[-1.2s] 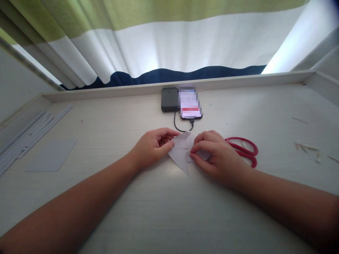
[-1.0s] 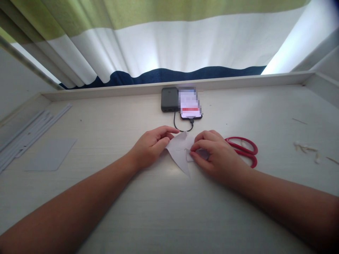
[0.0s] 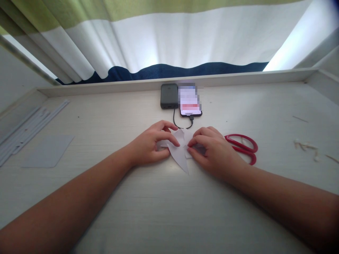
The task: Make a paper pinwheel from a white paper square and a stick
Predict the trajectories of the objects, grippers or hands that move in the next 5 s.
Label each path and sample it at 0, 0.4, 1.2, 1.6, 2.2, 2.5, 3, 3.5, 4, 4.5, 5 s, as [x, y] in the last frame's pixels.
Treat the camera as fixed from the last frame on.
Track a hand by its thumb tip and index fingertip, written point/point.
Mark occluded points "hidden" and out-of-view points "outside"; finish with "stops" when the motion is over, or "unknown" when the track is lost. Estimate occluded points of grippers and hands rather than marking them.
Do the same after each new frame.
left hand: [169, 151]/[179, 149] [172, 147]/[177, 150] [180, 149]/[179, 151] [179, 148]/[178, 149] [178, 148]/[179, 148] [175, 140]/[180, 129] [177, 135]/[181, 133] [183, 149]/[183, 150] [179, 150]/[183, 151] [173, 152]/[184, 152] [171, 161]/[186, 150]
right hand: [191, 149]/[190, 149] [189, 150]/[190, 153] [192, 158]/[188, 154] [192, 158]/[189, 153] [192, 158]/[185, 155] [192, 159]/[185, 155] [191, 158]/[184, 154] [191, 158]/[185, 154] [191, 158]/[188, 154] [191, 158]/[185, 154] [192, 153]/[186, 153]

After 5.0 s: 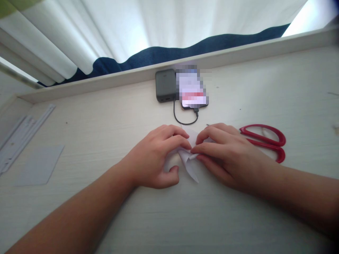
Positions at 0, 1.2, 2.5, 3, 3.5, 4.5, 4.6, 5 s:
white paper pinwheel: [190, 154] [191, 152] [193, 156] [195, 161] [200, 169] [197, 174] stops
left hand: [177, 167]/[194, 152] [188, 156]/[190, 154] [185, 166]/[185, 159] [187, 169]/[188, 163] [193, 176]/[195, 171] [198, 176]/[199, 173] [199, 178]/[200, 173] [205, 181]/[201, 171]
right hand: [201, 155]/[193, 155] [201, 158]/[195, 155] [240, 157]/[221, 151] [226, 162]/[220, 167] [221, 163]/[211, 168] [204, 167]/[199, 170] [204, 167]/[200, 168] [203, 168]/[203, 169]

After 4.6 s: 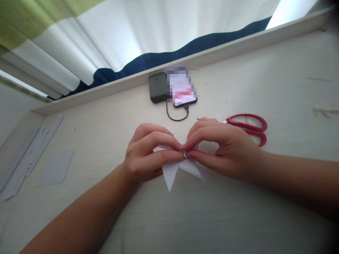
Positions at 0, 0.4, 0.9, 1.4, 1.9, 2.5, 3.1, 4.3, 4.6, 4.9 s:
white paper pinwheel: [183, 159] [183, 159] [186, 158] [186, 158] [189, 159] [187, 162] [190, 164] [192, 169] [193, 170] [194, 172]
small wooden stick: [247, 121] [247, 121] [247, 121] [247, 121] [256, 117] [267, 111] [198, 160] [196, 165] stops
left hand: [185, 162]/[185, 158] [189, 163]/[186, 155] [186, 166]/[183, 160] [184, 164]/[182, 161] [185, 163]/[183, 162] [185, 164]/[181, 164] [189, 169]/[187, 166] [189, 172]/[190, 170] stops
right hand: [189, 153]/[186, 155] [189, 154]/[190, 155] [215, 125]/[206, 113] [292, 128]/[279, 120] [258, 119]/[248, 125] [253, 119]/[255, 120] [208, 158]/[205, 162] [206, 164]/[206, 173] [204, 165]/[206, 173] [206, 169]/[205, 176]

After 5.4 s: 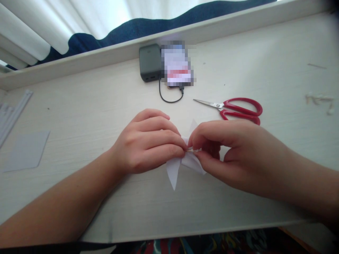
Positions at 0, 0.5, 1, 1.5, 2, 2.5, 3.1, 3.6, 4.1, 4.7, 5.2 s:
small wooden stick: [191, 150] [195, 147] [194, 147] [195, 149] [198, 152] [197, 152] [198, 152] [198, 150] [198, 148] [200, 146] [201, 143]
left hand: [181, 156]/[182, 155] [183, 153]/[180, 151] [182, 155]/[184, 153] [182, 155]/[184, 155] [182, 155]/[181, 157] [184, 158]/[181, 161] [183, 163]/[180, 167] [184, 163]/[181, 166] [185, 161]/[185, 164] [183, 157]/[188, 161] [179, 153]/[189, 155]
right hand: [202, 154]/[197, 156] [209, 154]/[208, 158] [207, 152]/[210, 158] [206, 154]/[209, 159] [210, 156]/[217, 162] [209, 155]/[209, 159] [207, 157]/[210, 159] [209, 157]/[210, 157] [205, 155]/[212, 155] [204, 152]/[211, 151] [206, 147]/[210, 147]

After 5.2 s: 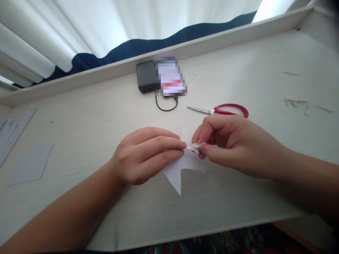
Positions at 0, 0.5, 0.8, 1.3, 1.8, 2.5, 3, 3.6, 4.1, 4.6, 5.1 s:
white paper pinwheel: [186, 159] [190, 159] [191, 163] [191, 166] [191, 168] [189, 166] [185, 161] [185, 155] [185, 153] [189, 155] [190, 159]
small wooden stick: [195, 147] [198, 144] [196, 149] [196, 152] [196, 151] [193, 150] [192, 149] [193, 146] [196, 139] [194, 139] [193, 143]
left hand: [176, 157]/[184, 158] [175, 160]/[187, 162] [177, 163]/[187, 162] [180, 163]/[187, 165] [182, 160]/[188, 162] [182, 161]/[194, 158] [180, 165]/[176, 161] [177, 155]/[183, 153] [179, 164]/[187, 141] [171, 149]/[192, 144] [179, 152]/[182, 124]
right hand: [199, 150]/[203, 150] [199, 150]/[206, 148] [199, 153]/[201, 151] [199, 156]/[201, 154] [199, 156]/[201, 152] [199, 154]/[196, 151] [197, 153]/[194, 152] [197, 146]/[197, 146] [198, 142]/[196, 141] [197, 140]/[197, 140] [196, 144]/[196, 144]

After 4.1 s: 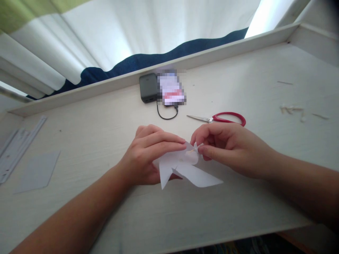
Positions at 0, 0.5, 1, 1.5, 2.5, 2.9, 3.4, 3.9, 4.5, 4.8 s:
white paper pinwheel: [185, 161] [190, 163] [190, 167] [192, 174] [197, 182] [197, 188] [197, 186] [195, 185] [199, 184] [199, 184]
small wooden stick: [196, 147] [194, 147] [193, 151] [195, 154] [195, 161] [195, 164] [195, 161] stops
left hand: [180, 172]/[187, 149] [172, 157]/[191, 152] [180, 160]/[182, 134] [187, 167]/[189, 146] [186, 173]/[188, 174] [186, 175]/[183, 179] [187, 176]/[189, 176] [183, 171]/[190, 166] [179, 200]/[187, 198] [182, 182]/[188, 185]
right hand: [197, 150]/[196, 149] [197, 148]/[197, 148] [196, 152]/[196, 152] [195, 157]/[194, 157] [194, 164]/[194, 164] [195, 166]/[195, 166] [194, 166]/[194, 164] [196, 163]/[193, 163] [196, 163]/[195, 163] [197, 162]/[196, 164]

